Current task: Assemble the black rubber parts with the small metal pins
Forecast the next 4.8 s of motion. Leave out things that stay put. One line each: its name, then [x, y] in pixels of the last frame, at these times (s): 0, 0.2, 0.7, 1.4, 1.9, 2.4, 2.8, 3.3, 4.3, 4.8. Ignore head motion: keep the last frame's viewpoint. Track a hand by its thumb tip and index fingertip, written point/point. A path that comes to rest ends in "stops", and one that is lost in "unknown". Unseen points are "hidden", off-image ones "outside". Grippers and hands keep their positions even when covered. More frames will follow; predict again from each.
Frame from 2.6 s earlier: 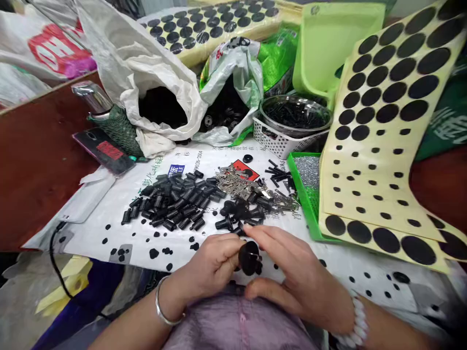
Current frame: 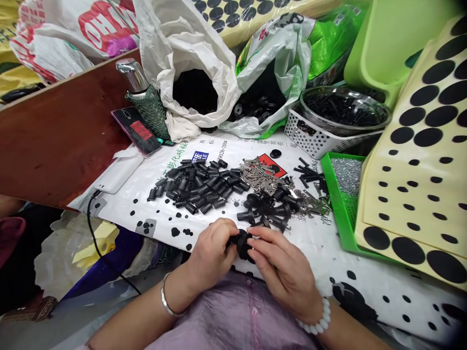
black rubber disc with metal pin: [244, 244] [249, 243] [262, 241] [267, 243] [264, 253] [272, 228] [276, 218] [282, 207] hidden hidden
black cylindrical sleeve: [234, 239] [236, 239] [249, 243] [254, 241] [251, 250] [259, 227] [265, 218] [272, 207] hidden hidden
left hand: [228, 239]/[239, 236] [240, 242]/[246, 236] [249, 249]/[257, 245] [254, 248]/[263, 241] [251, 254]/[260, 255] [259, 232]/[266, 221] [269, 197]/[274, 189] [271, 210]/[279, 203] [274, 197]/[275, 190] [281, 173]/[279, 167]
right hand: [259, 253]/[247, 244] [262, 242]/[253, 238] [272, 239]/[263, 238] [268, 264]/[263, 224] [267, 264]/[257, 238] [290, 215]/[281, 240] [316, 192]/[316, 197] [273, 210]/[281, 223] [322, 201]/[319, 211] [324, 203]/[319, 214]

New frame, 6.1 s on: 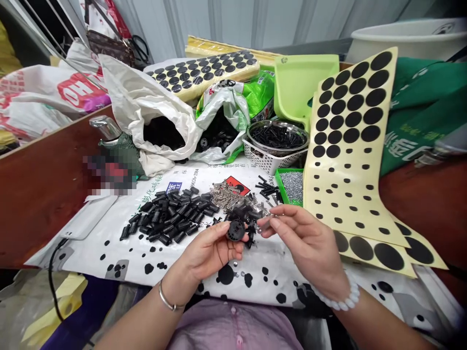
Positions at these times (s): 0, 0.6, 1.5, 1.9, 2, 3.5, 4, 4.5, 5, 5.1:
black rubber disc: [236, 230] [231, 246] [232, 252] [232, 253] [231, 252] [237, 261] [241, 263] stops
small metal pin: [266, 222] [233, 243] [237, 252] [235, 252] [235, 251] hidden [245, 262] stops
left hand: [232, 223]/[242, 229] [223, 238]/[237, 248] [228, 245]/[237, 247] [230, 250]/[237, 246] [229, 251]/[235, 245] [226, 264]/[235, 268] [230, 264]/[237, 264] [230, 261]/[238, 260] [233, 262]/[244, 263] [229, 263]/[241, 258]
right hand: [273, 220]/[273, 213] [249, 248]/[241, 242] [245, 255]/[236, 251] [243, 250]/[237, 253] [242, 252]/[237, 253] [238, 262]/[233, 249] [236, 269]/[235, 248] [228, 281]/[232, 244] [248, 268]/[240, 259] [248, 264]/[240, 260]

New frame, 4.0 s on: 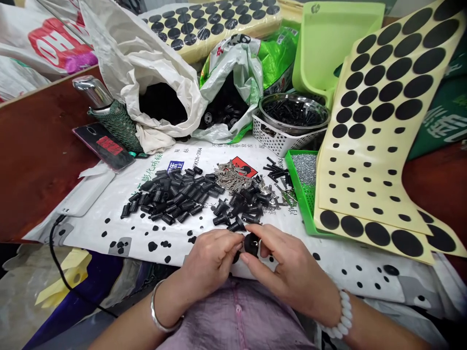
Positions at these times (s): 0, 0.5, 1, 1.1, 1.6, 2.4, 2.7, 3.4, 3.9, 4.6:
black rubber disc: [250, 245] [246, 245] [247, 248] [248, 247] [257, 236] [239, 249] [238, 258] [233, 256] [233, 251] [239, 245]
small metal pin: [255, 244] [255, 244] [254, 243] [253, 241] [248, 235] [243, 245] [242, 246] [241, 248] [240, 249] hidden
black cylindrical sleeve: hidden hidden hidden hidden [197, 209] [226, 251] [227, 251] [225, 258] [223, 253] [228, 248]
left hand: [239, 245]/[246, 245] [239, 242]/[247, 242] [242, 244]/[254, 245] [238, 244]/[251, 240] [194, 212]/[197, 206] [224, 253]/[232, 245] [226, 253]/[232, 245] [225, 258]/[228, 252] [222, 252]/[224, 248] [229, 249]/[230, 244]
right hand: [247, 252]/[245, 230] [239, 262]/[242, 226] [259, 250]/[251, 241] [259, 246]/[251, 242] [266, 237]/[262, 237] [252, 250]/[239, 246] [246, 270]/[228, 240] [234, 262]/[231, 252] [228, 275]/[229, 235] [238, 254]/[230, 234]

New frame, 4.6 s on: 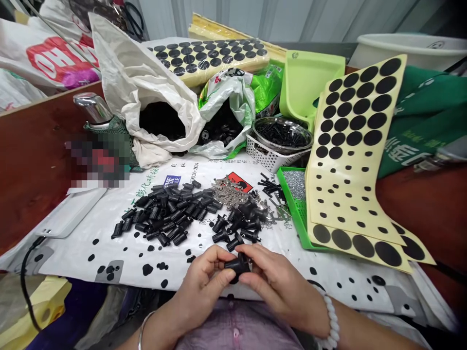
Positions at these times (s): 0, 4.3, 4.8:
left hand: [233, 269]/[233, 263] [215, 236]/[220, 236] [205, 224]/[208, 211]
right hand: [244, 274]/[234, 253] [221, 168]/[219, 170] [211, 215]/[218, 230]

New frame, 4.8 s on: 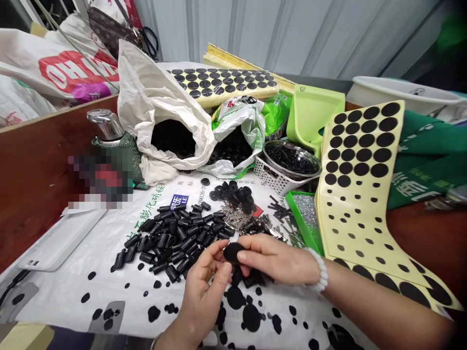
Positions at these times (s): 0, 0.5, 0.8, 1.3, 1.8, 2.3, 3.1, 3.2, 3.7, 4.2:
black rubber disc: [233, 253] [223, 273] [212, 274] [214, 277] [219, 282] [230, 296] [234, 300] [233, 304] [234, 301] [243, 312]
small metal pin: hidden hidden hidden [274, 214] [232, 288] [235, 297] [237, 299] [236, 302] hidden hidden
left hand: [226, 262]/[225, 243] [226, 274]/[221, 270] [216, 273]/[209, 270] [205, 268]/[212, 272] [211, 275]/[221, 270] [227, 294]/[234, 282] [236, 321]/[234, 287] [229, 317]/[232, 293] [223, 307]/[231, 302] [225, 313]/[237, 302]
right hand: [236, 254]/[242, 270] [264, 213]/[264, 209] [263, 212]/[263, 206] [276, 218]/[273, 214] [249, 292]/[238, 297] [246, 303]/[237, 302] [246, 297]/[243, 307] [244, 301]/[241, 309] [233, 316]/[229, 292] [241, 337]/[229, 294]

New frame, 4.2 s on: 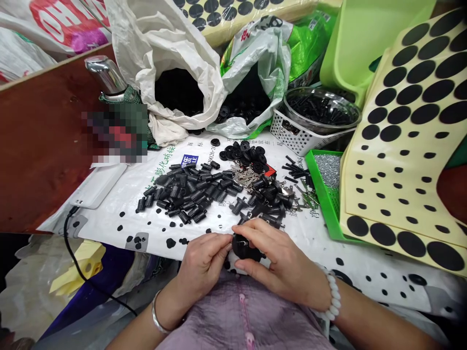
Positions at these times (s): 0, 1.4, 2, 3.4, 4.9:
black rubber disc: [243, 246] [242, 230] [244, 240] [237, 247] [240, 250]
small metal pin: hidden [247, 226] [253, 236] hidden hidden
black cylindrical sleeve: hidden [191, 208] [218, 237] [228, 243] [234, 249]
left hand: [228, 247]/[239, 240] [198, 217]/[201, 212] [218, 244]/[222, 225] [227, 247]/[233, 233] [233, 251]/[232, 250]
right hand: [239, 261]/[230, 231] [254, 226]/[248, 229] [259, 240]/[252, 234] [242, 261]/[228, 236] [244, 265]/[232, 233]

